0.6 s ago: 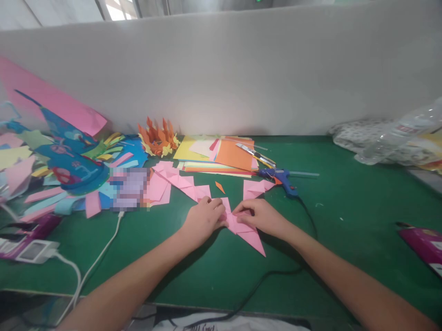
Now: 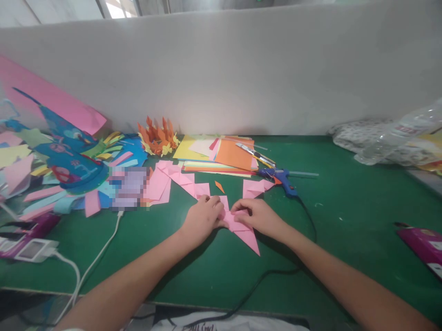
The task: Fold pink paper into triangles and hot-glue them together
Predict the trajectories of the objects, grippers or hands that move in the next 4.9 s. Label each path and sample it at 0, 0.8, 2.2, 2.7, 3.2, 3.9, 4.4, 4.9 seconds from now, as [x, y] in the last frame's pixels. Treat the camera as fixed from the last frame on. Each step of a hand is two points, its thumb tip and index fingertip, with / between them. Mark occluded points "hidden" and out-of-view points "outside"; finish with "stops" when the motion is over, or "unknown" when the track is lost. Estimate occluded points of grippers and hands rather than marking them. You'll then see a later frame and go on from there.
blue hot glue gun: [280, 176] [280, 176] [280, 176] [281, 177] [283, 174] [258, 198] [253, 203] [254, 203]
left hand: [228, 226]/[219, 213] [227, 220]/[219, 211] [218, 211]/[221, 209] stops
right hand: [238, 217]/[233, 215] [237, 217]/[231, 216] [236, 225]/[232, 232] [286, 182]/[295, 186] [287, 183]/[289, 183] [270, 215]/[265, 215] [254, 214]/[263, 221] [253, 213]/[259, 218]

